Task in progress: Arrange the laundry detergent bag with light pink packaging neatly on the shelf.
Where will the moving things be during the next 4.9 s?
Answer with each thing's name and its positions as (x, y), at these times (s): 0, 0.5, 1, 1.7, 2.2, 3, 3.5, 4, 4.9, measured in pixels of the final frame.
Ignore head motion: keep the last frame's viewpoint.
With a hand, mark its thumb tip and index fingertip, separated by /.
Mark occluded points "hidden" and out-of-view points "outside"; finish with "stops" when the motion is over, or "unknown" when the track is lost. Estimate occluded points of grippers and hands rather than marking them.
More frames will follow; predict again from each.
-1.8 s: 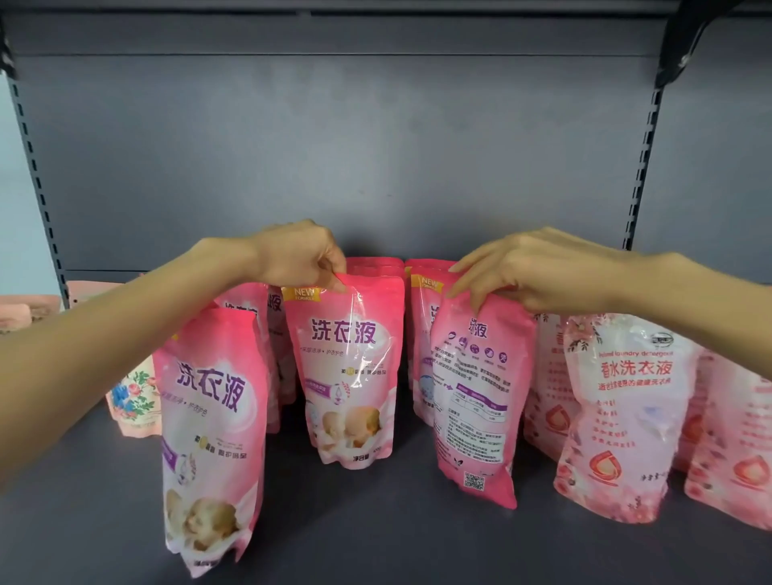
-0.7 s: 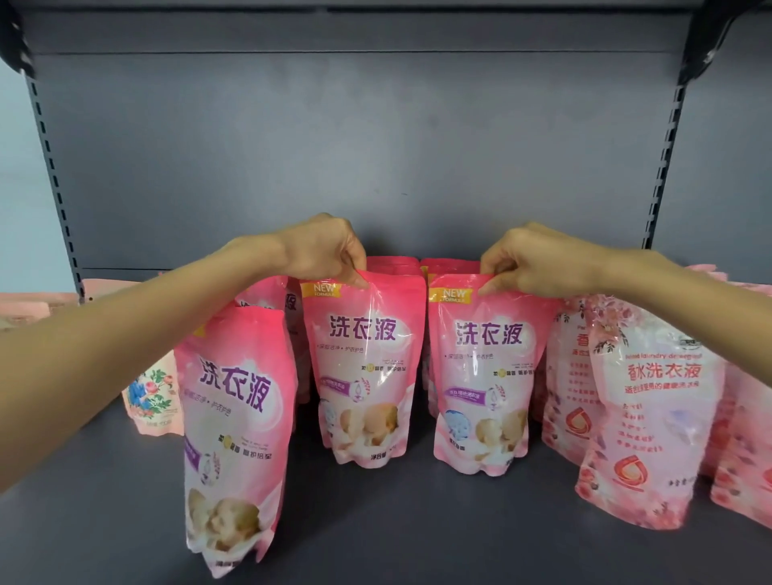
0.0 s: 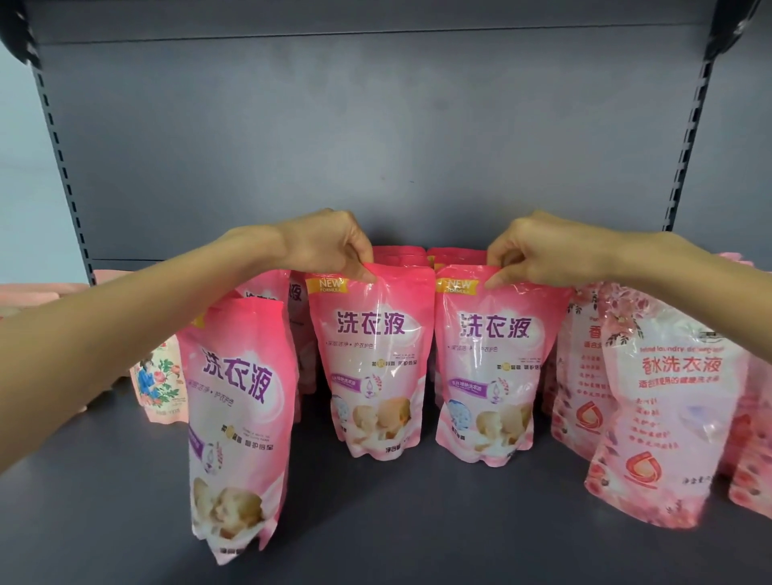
hot pink detergent pouch with baby picture: (373, 359) (373, 386) stops
hot pink detergent pouch with baby picture: (241, 425) (241, 425) (241, 425) (241, 425) (244, 418) (257, 380) (362, 392) (498, 401) (524, 407)
hot pink detergent pouch with baby picture: (270, 287) (270, 287) (270, 287) (270, 287) (166, 371) (192, 367) (216, 383) (332, 400) (374, 402)
left hand: (378, 280)/(369, 283) (353, 231)/(350, 244) (224, 298)/(241, 231) (22, 407)/(136, 318) (155, 298)/(202, 285) (193, 273)/(205, 269) (214, 260)/(224, 260) (329, 282)/(329, 281) (366, 289)/(357, 290)
right hand: (478, 287)/(494, 286) (470, 281)/(456, 243) (444, 339)/(426, 256) (187, 313)/(234, 287) (193, 324)/(230, 324) (209, 283)/(229, 280) (312, 296)/(332, 290) (467, 307)/(471, 304) (503, 319)/(513, 318)

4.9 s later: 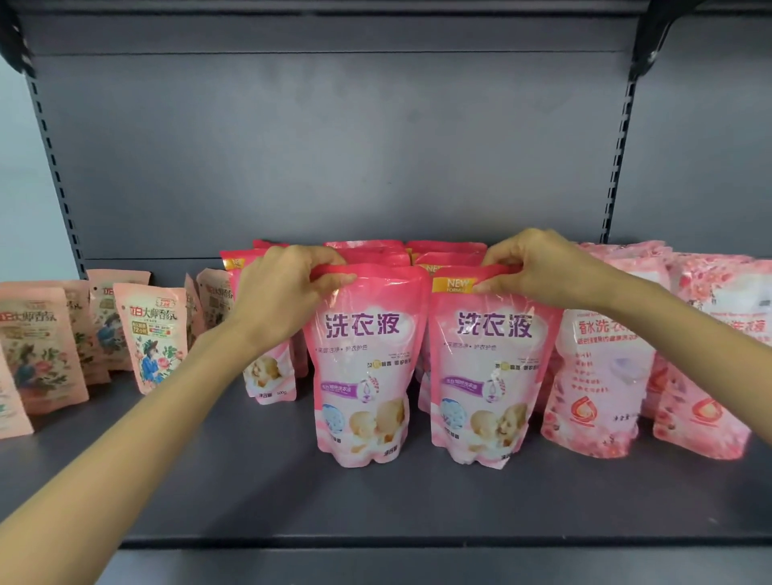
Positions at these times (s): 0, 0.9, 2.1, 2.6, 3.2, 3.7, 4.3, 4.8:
hot pink detergent pouch with baby picture: (489, 365) (473, 386) stops
hot pink detergent pouch with baby picture: (268, 356) (268, 356) (268, 356) (266, 325) (248, 345) (143, 354) (103, 350) (105, 352)
hot pink detergent pouch with baby picture: hidden (286, 255) (286, 255) (286, 255) (286, 255) (286, 255) (300, 312) (286, 326)
left hand: (356, 270)/(348, 272) (261, 313)/(243, 267) (121, 286)/(150, 248) (233, 279)/(244, 237) (220, 273)/(223, 264) (124, 262)/(125, 269) (69, 266)/(88, 276) (81, 269)/(87, 274)
right hand: (468, 292)/(476, 289) (444, 323)/(449, 233) (217, 263)/(250, 225) (252, 272)/(256, 258) (234, 270)/(222, 260) (207, 198)/(242, 218) (268, 267)/(281, 256) (258, 258)/(265, 256)

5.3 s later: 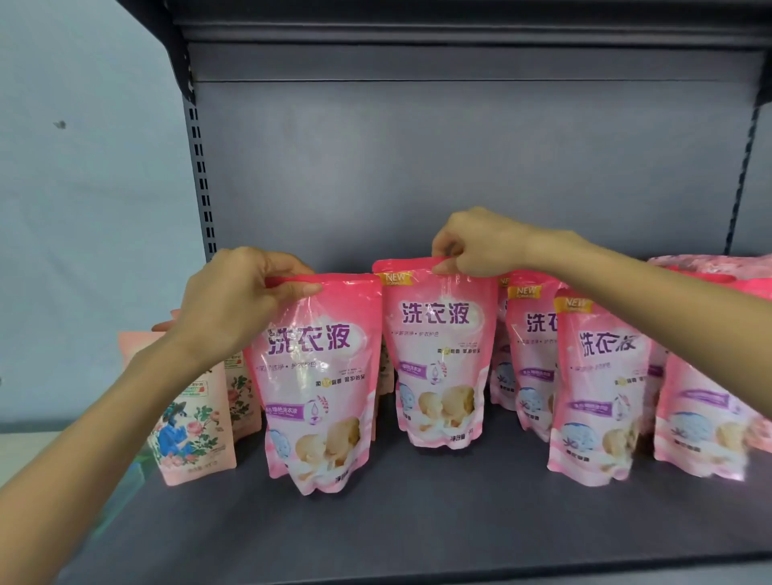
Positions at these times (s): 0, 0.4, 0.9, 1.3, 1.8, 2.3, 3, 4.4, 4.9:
hot pink detergent pouch with baby picture: (316, 380) (335, 400) (399, 406) (529, 424) (613, 439) (674, 411) (682, 413) (606, 390) (606, 390)
hot pink detergent pouch with baby picture: (439, 352) (456, 363) (515, 376) (603, 382) (696, 395) (755, 401) outside (765, 399) (765, 399)
left hand: (323, 282)/(324, 283) (340, 285)/(339, 281) (404, 284)/(399, 281) (535, 280)/(515, 286) (622, 291)/(597, 286) (681, 293)/(654, 282) (720, 391)/(717, 319) (695, 491)/(652, 410) (503, 527)/(437, 447)
right hand: (431, 266)/(437, 268) (452, 267)/(454, 265) (507, 260)/(505, 265) (589, 264)/(585, 269) (694, 276)/(683, 279) (764, 290)/(751, 291) outside (743, 482)/(733, 410) (636, 524)/(593, 425)

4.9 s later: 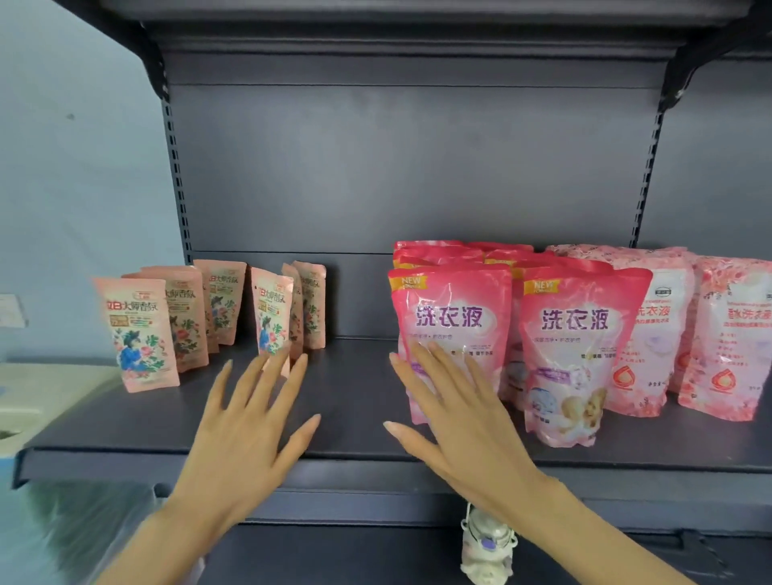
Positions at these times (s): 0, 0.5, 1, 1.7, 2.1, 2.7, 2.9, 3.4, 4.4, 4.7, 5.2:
light pink floral detergent pouch: (294, 311) (294, 311) (294, 311) (294, 311) (290, 272) (290, 276) (291, 277) (288, 274) (316, 291) (325, 294) (324, 295)
light pink floral detergent pouch: (312, 305) (312, 305) (312, 305) (312, 305) (316, 276) (326, 289) (330, 290) (332, 293) (328, 270) (327, 263) (327, 263)
left hand: (312, 411)/(294, 366) (225, 374)/(209, 343) (211, 309)/(207, 287) (273, 259)/(292, 252) (293, 274)/(292, 270) (275, 276)/(276, 279) (272, 275)/(274, 278) (266, 276)/(266, 277) (296, 270)/(296, 267) (303, 270)/(303, 270) (294, 272)/(301, 271)
right hand: (390, 411)/(400, 356) (307, 345)/(325, 313) (291, 305)/(308, 272) (313, 262)/(319, 251) (313, 275)/(311, 272) (328, 269)/(332, 266) (332, 268)/(337, 265) (336, 256)/(338, 250) (335, 269)/(334, 267) (346, 271)/(342, 269) (339, 274)/(339, 269)

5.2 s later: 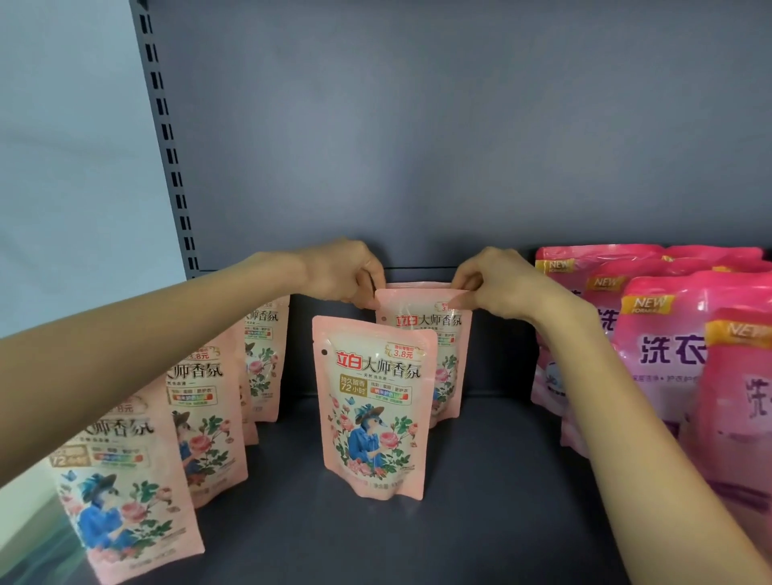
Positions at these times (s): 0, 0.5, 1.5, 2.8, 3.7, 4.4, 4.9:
light pink floral detergent pouch: (375, 408) (375, 408) (424, 382) (432, 372) (402, 384) stops
light pink floral detergent pouch: (428, 341) (421, 298) stops
light pink floral detergent pouch: (264, 358) (264, 358) (264, 358) (264, 358) (264, 358) (264, 358) (248, 306)
left hand: (376, 304)/(384, 300) (358, 313)/(360, 332) (386, 319)/(384, 318) (390, 397)/(395, 390) (236, 524)/(262, 444) (125, 263)/(156, 254) (208, 285)/(232, 269)
right hand: (450, 304)/(446, 296) (381, 283)/(397, 315) (452, 316)/(455, 317) (457, 387)/(458, 383) (390, 481)/(433, 373) (266, 320)/(290, 271) (269, 307)/(279, 296)

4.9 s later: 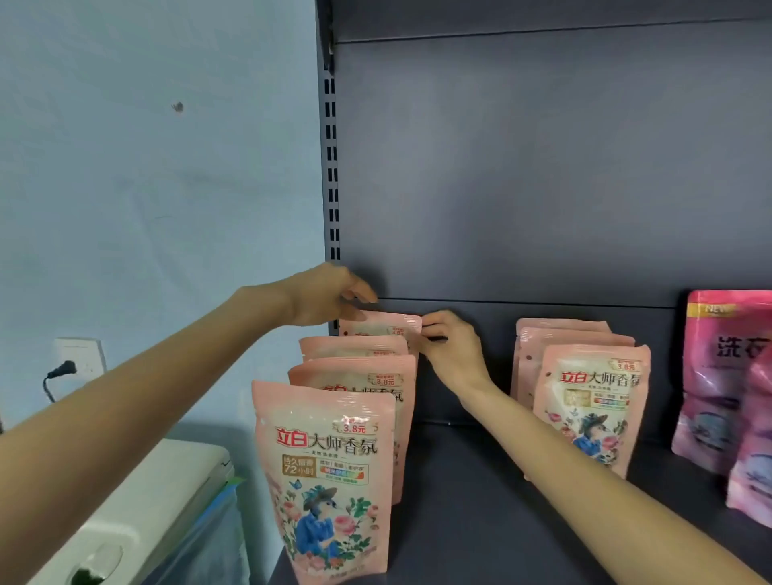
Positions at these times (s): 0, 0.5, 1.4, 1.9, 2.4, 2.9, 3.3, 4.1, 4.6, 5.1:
light pink floral detergent pouch: (590, 410) (590, 410) (590, 410) (590, 410) (590, 410) (623, 411) (583, 379) (600, 356) stops
light pink floral detergent pouch: (386, 332) (395, 349) (478, 344) (547, 468) (579, 518) (556, 481) (553, 481) (574, 481) (570, 448) (580, 458)
left hand: (363, 312)/(377, 296) (379, 305)/(379, 308) (455, 220)/(467, 243) (535, 367)/(557, 357) (575, 395)/(574, 396) (542, 399)/(553, 395) (518, 400)/(522, 402) (536, 402)/(544, 383) (550, 423)/(543, 408) (565, 401)/(567, 390)
right hand: (407, 334)/(414, 324) (423, 323)/(426, 321) (516, 285)/(511, 282) (558, 397)/(524, 380) (569, 411)/(559, 421) (604, 361)/(606, 364) (569, 342)/(572, 335) (642, 458)/(615, 458) (617, 421)/(613, 425) (619, 429)/(613, 434)

